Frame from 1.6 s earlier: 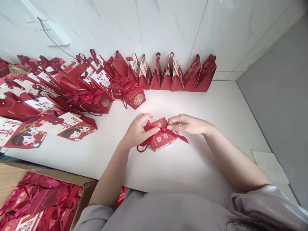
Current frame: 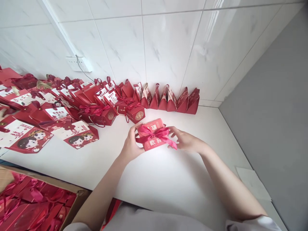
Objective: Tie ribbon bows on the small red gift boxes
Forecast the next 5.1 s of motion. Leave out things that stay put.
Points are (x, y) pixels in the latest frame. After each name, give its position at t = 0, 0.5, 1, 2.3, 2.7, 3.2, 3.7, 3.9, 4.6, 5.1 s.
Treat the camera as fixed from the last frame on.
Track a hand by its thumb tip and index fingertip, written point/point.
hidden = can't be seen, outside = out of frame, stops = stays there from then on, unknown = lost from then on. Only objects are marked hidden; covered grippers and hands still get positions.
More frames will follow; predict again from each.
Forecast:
small red gift box with ribbon bow: (154, 135) (155, 123) (152, 123) (157, 119) (148, 120) (150, 123) (147, 122) (146, 120) (151, 124) (155, 125)
left hand: (151, 146)/(141, 125) (153, 134)/(147, 115) (143, 122)/(150, 121) (147, 125)/(148, 120) (139, 121)/(146, 119) (143, 125)/(149, 125) (138, 122)/(145, 120) (135, 120)/(147, 121) (140, 121)/(151, 123) (151, 132)/(147, 121)
right hand: (169, 147)/(165, 131) (157, 132)/(158, 120) (161, 129)/(161, 119) (158, 131)/(169, 117) (165, 127)/(164, 123) (157, 134)/(160, 120) (159, 131)/(165, 119) (160, 130)/(164, 122) (161, 131)/(159, 131) (162, 132)/(162, 121)

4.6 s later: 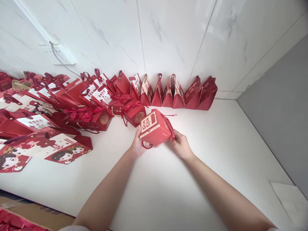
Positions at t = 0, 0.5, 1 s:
left hand: (141, 126)/(154, 126) (156, 140)/(149, 125) (159, 142)/(149, 123)
right hand: (168, 137)/(166, 136) (169, 137)/(169, 123) (169, 140)/(166, 130)

